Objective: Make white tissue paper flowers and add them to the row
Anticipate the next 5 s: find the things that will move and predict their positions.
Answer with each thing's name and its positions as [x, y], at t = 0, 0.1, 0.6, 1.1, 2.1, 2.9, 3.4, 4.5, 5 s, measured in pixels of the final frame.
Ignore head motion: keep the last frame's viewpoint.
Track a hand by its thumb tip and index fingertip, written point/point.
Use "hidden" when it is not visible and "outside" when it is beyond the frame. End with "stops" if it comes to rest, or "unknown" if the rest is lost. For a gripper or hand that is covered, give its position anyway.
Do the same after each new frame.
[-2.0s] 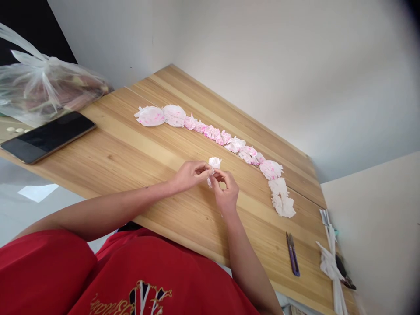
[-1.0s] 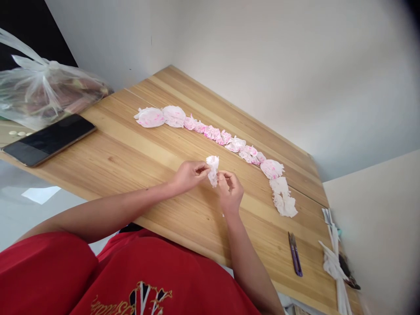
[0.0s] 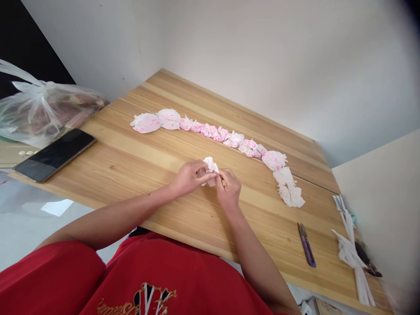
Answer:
left hand: [213, 174]/[206, 175] [211, 171]/[204, 177] [210, 169]/[204, 178] [206, 163]/[202, 173] [203, 156]/[202, 170] [206, 169]/[211, 167] [205, 169]/[211, 161] [209, 170]/[207, 173] [208, 170]/[207, 174]
right hand: [216, 173]/[212, 174] [216, 173]/[212, 174] [221, 168]/[217, 174] [227, 168]/[218, 174] [229, 168]/[227, 165] [220, 170]/[219, 170] [216, 173]/[212, 169] [214, 176]/[208, 171] [215, 175]/[209, 172]

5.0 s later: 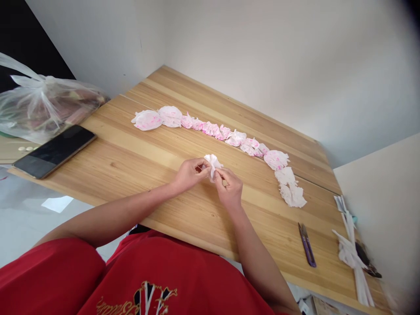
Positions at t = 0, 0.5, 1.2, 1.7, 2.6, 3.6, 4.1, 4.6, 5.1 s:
white tissue paper flower: [213, 165] [212, 166] [214, 165] [214, 165] [213, 168] [225, 168] [220, 163] [217, 164] [216, 161]
left hand: [210, 168]/[209, 172] [209, 169]/[208, 172] [212, 166]/[208, 168] [207, 163]/[198, 172] [213, 171]/[209, 170] [223, 159]/[212, 171] [215, 158]/[212, 167] [214, 167]/[206, 173] [214, 159]/[205, 171]
right hand: [217, 173]/[211, 171] [218, 173]/[212, 170] [220, 171]/[215, 170] [224, 168]/[219, 170] [219, 170]/[216, 175] [235, 164]/[230, 170] [222, 169]/[222, 170] [222, 168]/[221, 169] [219, 170]/[220, 166]

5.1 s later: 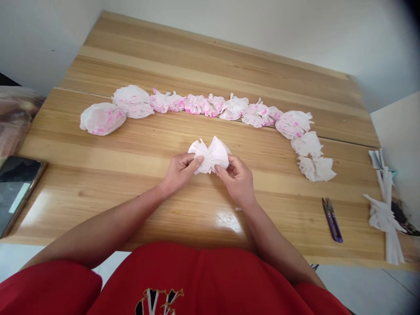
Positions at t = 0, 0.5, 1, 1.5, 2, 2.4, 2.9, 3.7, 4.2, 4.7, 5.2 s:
white tissue paper flower: [209, 156] [212, 155] [209, 159] [211, 162] [208, 160] [209, 161] [206, 157] [211, 162] [212, 166] [213, 161] [215, 160]
left hand: [205, 158]/[197, 173] [206, 169]/[206, 168] [209, 165]/[201, 171] [207, 164]/[197, 175] [207, 164]/[200, 173] [207, 162]/[201, 174] [206, 163]/[197, 171] [204, 162]/[200, 174] [206, 164]/[197, 176] [205, 160]/[198, 174] [205, 161]/[201, 177]
right hand: [216, 167]/[217, 159] [218, 166]/[216, 158] [216, 169]/[211, 164] [218, 165]/[217, 165] [221, 173]/[220, 151] [222, 169]/[228, 147] [210, 184]/[207, 163] [233, 157]/[226, 163] [232, 157]/[226, 165] [241, 158]/[237, 154] [232, 156]/[230, 166]

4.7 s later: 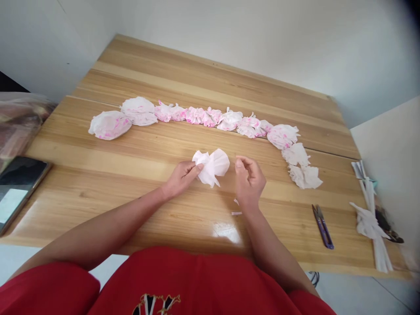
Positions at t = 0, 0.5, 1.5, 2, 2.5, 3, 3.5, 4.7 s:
left hand: [203, 165]/[197, 178] [204, 166]/[200, 181] [205, 166]/[201, 181] [203, 164]/[202, 180] [208, 168]/[200, 179] [205, 166]/[195, 179] [205, 167]/[197, 181] [204, 168]/[207, 151]
right hand: [236, 163]/[233, 161] [228, 162]/[226, 172] [220, 168]/[223, 154] [226, 171]/[225, 159] [214, 174]/[211, 169] [225, 164]/[231, 150] [220, 166]/[225, 153] [227, 163]/[225, 170]

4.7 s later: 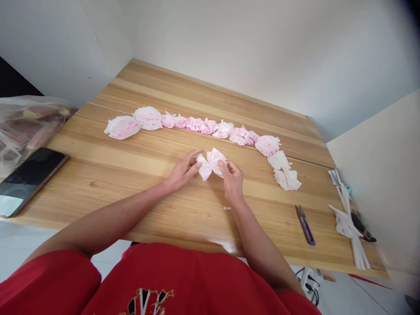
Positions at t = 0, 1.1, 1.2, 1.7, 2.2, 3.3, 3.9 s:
white tissue paper flower: [211, 164] [200, 167] stops
left hand: [201, 164]/[204, 151] [202, 172]/[197, 179] [204, 170]/[200, 178] [201, 174]/[199, 176] [198, 171]/[197, 179] [199, 176]/[198, 183] [200, 171]/[194, 168]
right hand: [220, 161]/[219, 168] [207, 175]/[199, 171] [206, 175]/[201, 169] [205, 176]/[200, 174] [206, 176]/[201, 175] [202, 178]/[199, 173] [205, 173]/[202, 175]

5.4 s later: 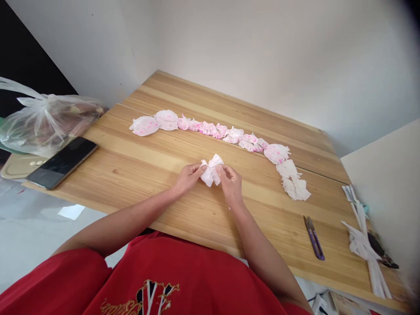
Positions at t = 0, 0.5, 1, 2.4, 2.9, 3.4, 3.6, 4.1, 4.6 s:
right hand: [217, 168]/[215, 172] [219, 166]/[216, 172] [216, 168]/[215, 173] [214, 173]/[207, 170] [210, 174]/[206, 171] [213, 174]/[207, 177] [212, 174]/[207, 178] [222, 167]/[221, 177] [211, 172]/[210, 173]

